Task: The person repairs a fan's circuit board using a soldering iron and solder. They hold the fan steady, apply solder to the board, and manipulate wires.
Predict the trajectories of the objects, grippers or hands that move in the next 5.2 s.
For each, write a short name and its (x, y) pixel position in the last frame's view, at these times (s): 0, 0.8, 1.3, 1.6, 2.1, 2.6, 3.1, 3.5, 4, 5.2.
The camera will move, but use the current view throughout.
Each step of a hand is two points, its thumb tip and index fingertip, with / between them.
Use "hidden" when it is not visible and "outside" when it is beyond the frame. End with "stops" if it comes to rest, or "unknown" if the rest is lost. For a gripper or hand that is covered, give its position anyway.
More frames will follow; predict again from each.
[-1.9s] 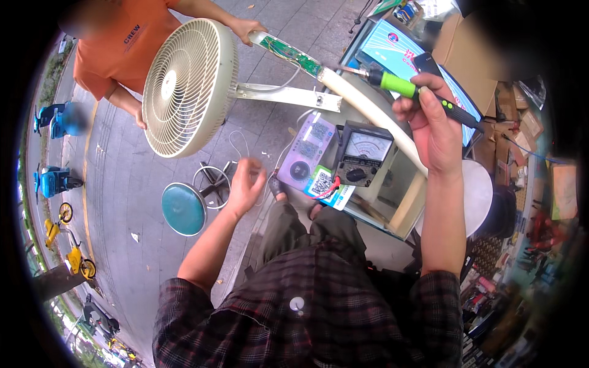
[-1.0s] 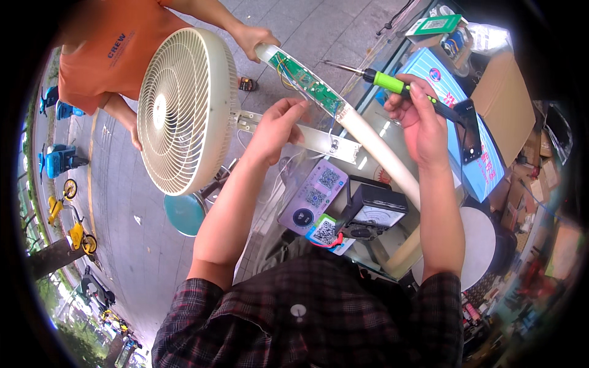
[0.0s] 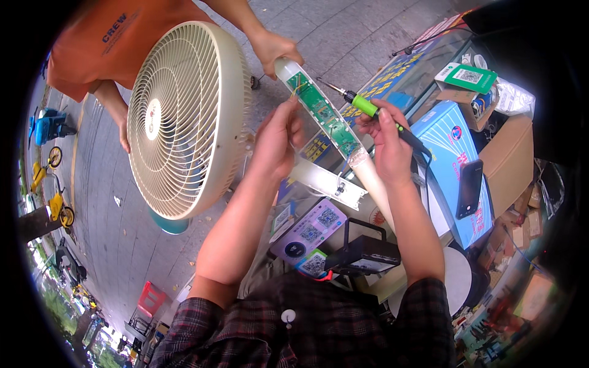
green and black soldering iron: (368, 108) (360, 113) (359, 113) (359, 114) (359, 115) (357, 115) (355, 117) (353, 117) (377, 122) (447, 352)
bundle of colored fan wires: (296, 94) (300, 92) (299, 91) (299, 91) (300, 90) (303, 90) (305, 89) (308, 89) (308, 91) (381, 259)
left hand: (294, 101)/(299, 108) (297, 94)/(296, 103) (297, 94)/(295, 103) (296, 94)/(295, 101) (296, 93)/(295, 100) (294, 94)/(294, 100) (294, 94)/(293, 99) (294, 95)/(293, 100) (295, 96)/(294, 101) (224, 255)/(223, 253)
right hand: (385, 111)/(371, 101) (374, 119)/(363, 109) (371, 120)/(361, 108) (371, 120)/(362, 109) (369, 121)/(361, 109) (367, 122)/(358, 111) (364, 126)/(357, 113) (359, 129)/(354, 117) (386, 134)/(380, 119) (465, 355)/(464, 345)

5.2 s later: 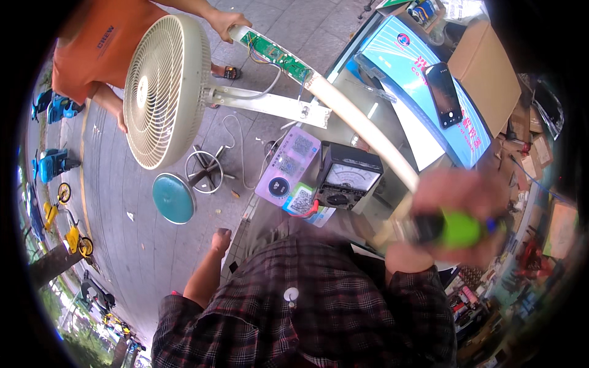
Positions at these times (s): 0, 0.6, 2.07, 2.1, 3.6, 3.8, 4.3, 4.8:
green and black soldering iron: (456, 229) (437, 176) (297, 314) (298, 314) (293, 318) (292, 323) (292, 320) (290, 315)
left hand: (230, 231)/(230, 231) (245, 228)/(246, 227) (300, 288)/(294, 283) (302, 292)/(297, 287) (313, 331)/(314, 331) (312, 330)/(311, 328) (314, 329)/(313, 327) (315, 327)/(314, 324)
right hand: (489, 231)/(476, 207) (473, 206)/(445, 181) (305, 318)/(293, 315) (305, 317)/(293, 315) (292, 320)/(289, 319) (292, 325)/(291, 324) (291, 323)/(289, 321) (289, 317)/(286, 316)

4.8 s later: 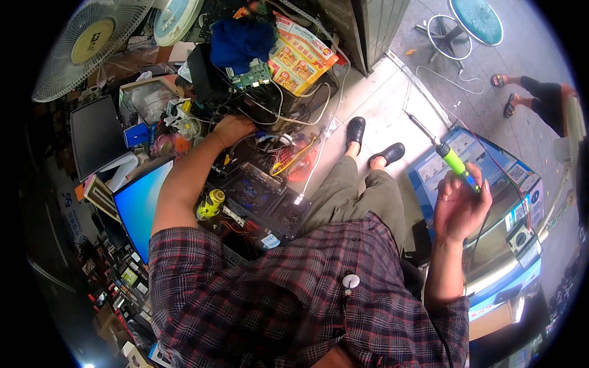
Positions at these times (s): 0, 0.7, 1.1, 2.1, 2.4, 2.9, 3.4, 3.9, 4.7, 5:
green and black soldering iron: (456, 164) (451, 158) (447, 155) (457, 154) (493, 180) (519, 232) (518, 237) stops
small piece of solder: hidden hidden hidden (281, 119) (422, 126) (529, 176) (532, 186) (530, 193) (527, 189) (527, 187)
left hand: (246, 131)/(249, 129) (244, 131)/(248, 128) (243, 132)/(246, 128) (271, 114)/(274, 108) (415, 120)/(414, 122) (527, 174)/(523, 174) (534, 182)/(529, 181) (532, 189)/(526, 190) (529, 185)/(524, 185) (530, 180)/(525, 181)
right hand: (489, 184)/(469, 163) (486, 177)/(464, 158) (483, 174)/(460, 154) (491, 180)/(471, 156) (515, 211)/(506, 185) (523, 250)/(524, 232) (522, 255)/(521, 237) stops

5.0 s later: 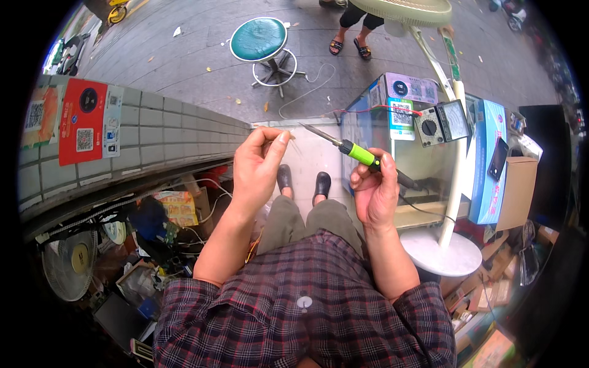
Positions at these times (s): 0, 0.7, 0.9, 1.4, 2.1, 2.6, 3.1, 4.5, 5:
green and black soldering iron: (364, 156) (487, 164) (507, 167) (522, 135) (478, 78) (468, 70) (464, 69) stops
left hand: (283, 134)/(288, 137) (403, 179)/(403, 177) (413, 185)/(415, 183) (407, 169)/(422, 166) (443, 44)/(434, 39) (444, 49)/(434, 46) (441, 47)/(436, 47) stops
right hand: (389, 157)/(370, 151) (501, 187)/(494, 162) (515, 189)/(512, 168) (532, 151)/(526, 137) (486, 86)/(480, 81) (474, 78)/(470, 74) (470, 76)/(466, 73) stops

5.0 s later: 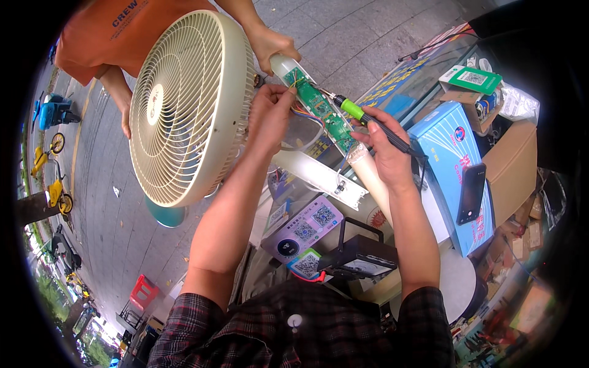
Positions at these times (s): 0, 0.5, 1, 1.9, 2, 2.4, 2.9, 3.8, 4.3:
green and black soldering iron: (354, 110) (354, 110) (361, 110) (352, 110) (352, 110) (350, 109) (356, 109) (398, 120) (415, 171)
bundle of colored fan wires: (294, 90) (293, 89) (292, 90) (289, 97) (289, 97) (289, 98) (290, 99) (295, 102) (306, 111)
left hand: (294, 89)/(290, 90) (293, 87)/(290, 89) (293, 88)/(290, 91) (284, 88)/(286, 96) (284, 88)/(287, 96) (285, 88)/(287, 96) (286, 89)/(292, 93) (297, 96)/(288, 87) (321, 169)/(320, 165)
right hand: (371, 123)/(363, 110) (370, 123)/(362, 109) (377, 123)/(367, 108) (367, 124)/(360, 108) (367, 123)/(360, 108) (363, 124)/(358, 108) (370, 123)/(365, 107) (415, 139)/(406, 118) (429, 177)/(425, 163)

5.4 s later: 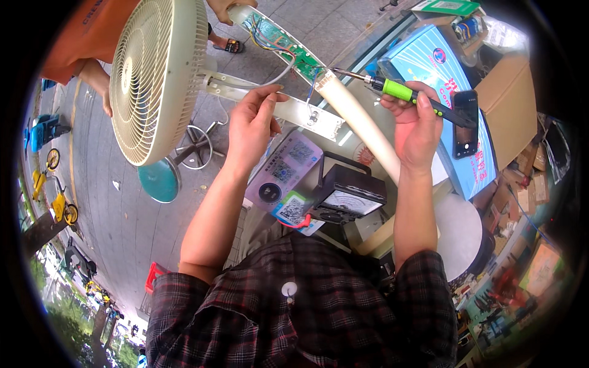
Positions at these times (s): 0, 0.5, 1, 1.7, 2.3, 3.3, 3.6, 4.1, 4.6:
green and black soldering iron: (400, 92) (399, 92) (398, 91) (398, 90) (403, 90) (388, 79) (382, 74) (395, 69) (394, 74)
bundle of colored fan wires: (262, 46) (262, 46) (262, 46) (259, 52) (255, 55) (252, 43) (254, 46) (261, 45) (248, 44)
left hand: (273, 96)/(280, 88) (273, 99)/(279, 91) (260, 59)/(262, 56) (255, 47)/(263, 48) (245, 51)/(249, 52) (253, 41)/(250, 40) (253, 40)/(247, 39) (257, 48)/(256, 34) (275, 67)/(264, 64)
right hand: (424, 96)/(409, 82) (423, 97)/(407, 83) (421, 96)/(406, 82) (422, 95)/(406, 81) (428, 96)/(415, 81) (412, 80)/(399, 70) (408, 72)/(395, 63) (421, 73)/(406, 62) (422, 77)/(405, 65)

